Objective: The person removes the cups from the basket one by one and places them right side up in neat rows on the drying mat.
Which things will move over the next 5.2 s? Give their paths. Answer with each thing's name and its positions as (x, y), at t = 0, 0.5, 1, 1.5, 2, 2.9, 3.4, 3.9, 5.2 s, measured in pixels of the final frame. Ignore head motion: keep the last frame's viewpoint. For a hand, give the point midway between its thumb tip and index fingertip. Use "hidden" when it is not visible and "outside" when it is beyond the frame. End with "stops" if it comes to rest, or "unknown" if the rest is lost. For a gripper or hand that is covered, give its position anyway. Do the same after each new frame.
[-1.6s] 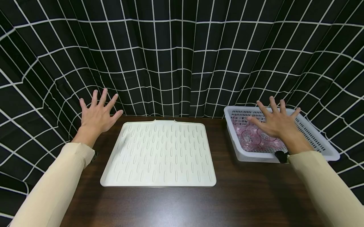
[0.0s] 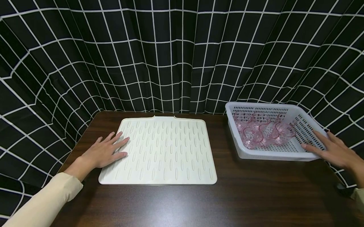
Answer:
white plastic basket: (278, 131) (277, 131) (275, 132) (269, 131) (263, 131) (256, 131) stops
right hand: (317, 136) (319, 139) (319, 140) (312, 140) (305, 139) (296, 140) (291, 128) (283, 114) (271, 123)

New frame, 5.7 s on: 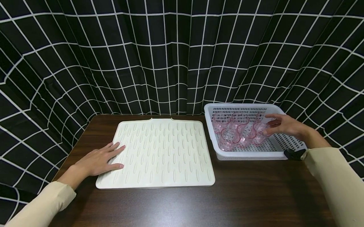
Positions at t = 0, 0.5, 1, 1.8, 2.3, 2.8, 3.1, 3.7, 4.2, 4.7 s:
clear pink cup: (260, 133) (260, 133) (260, 133) (259, 133) (260, 133) (262, 125) (260, 119) (241, 114) (210, 132) (193, 152)
right hand: (268, 124) (266, 125) (265, 127) (266, 129) (266, 129) (268, 120) (267, 114) (249, 109) (216, 129) (197, 149)

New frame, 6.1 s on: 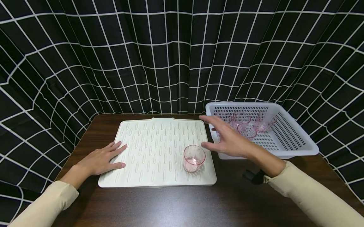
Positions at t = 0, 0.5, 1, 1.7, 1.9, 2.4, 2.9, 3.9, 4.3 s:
clear pink cup: (265, 124) (265, 124) (265, 124) (265, 124) (265, 124) (265, 124) (262, 122) (253, 107) (232, 107)
right hand: (205, 130) (240, 96) (259, 97) (273, 105) (272, 108) (271, 114) (272, 118) (260, 103) (238, 103)

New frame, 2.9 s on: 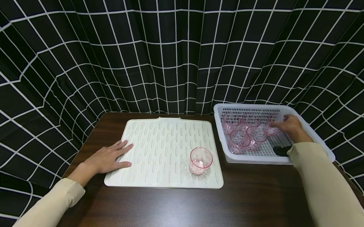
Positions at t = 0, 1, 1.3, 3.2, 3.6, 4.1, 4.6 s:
clear pink cup: (275, 126) (265, 110) (243, 109) (197, 132) stops
right hand: (284, 121) (272, 105) (248, 105) (200, 127) (198, 128) (202, 118) (233, 110)

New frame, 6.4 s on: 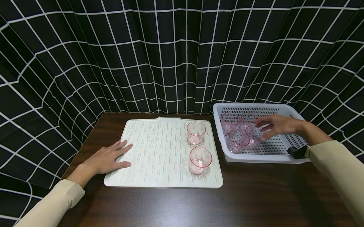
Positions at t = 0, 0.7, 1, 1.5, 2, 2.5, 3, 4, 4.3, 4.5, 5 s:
clear pink cup: (255, 137) (255, 137) (255, 137) (255, 137) (256, 137) (258, 126) (239, 117) (174, 149) (170, 157) (169, 159) (168, 161)
right hand: (259, 130) (257, 133) (257, 133) (256, 135) (256, 133) (258, 121) (242, 112) (178, 146) (173, 154) (172, 156) (170, 158)

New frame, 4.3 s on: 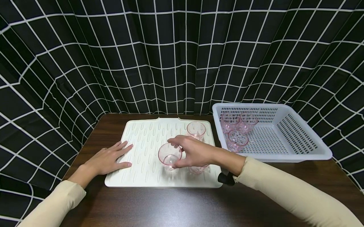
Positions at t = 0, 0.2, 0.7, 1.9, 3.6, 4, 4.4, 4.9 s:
clear pink cup: (247, 124) (247, 124) (247, 124) (247, 124) (247, 124) (246, 123) (250, 116) (244, 104)
right hand: (174, 153) (172, 155) (170, 158) (222, 109) (253, 115) (252, 118) (255, 111) (249, 100)

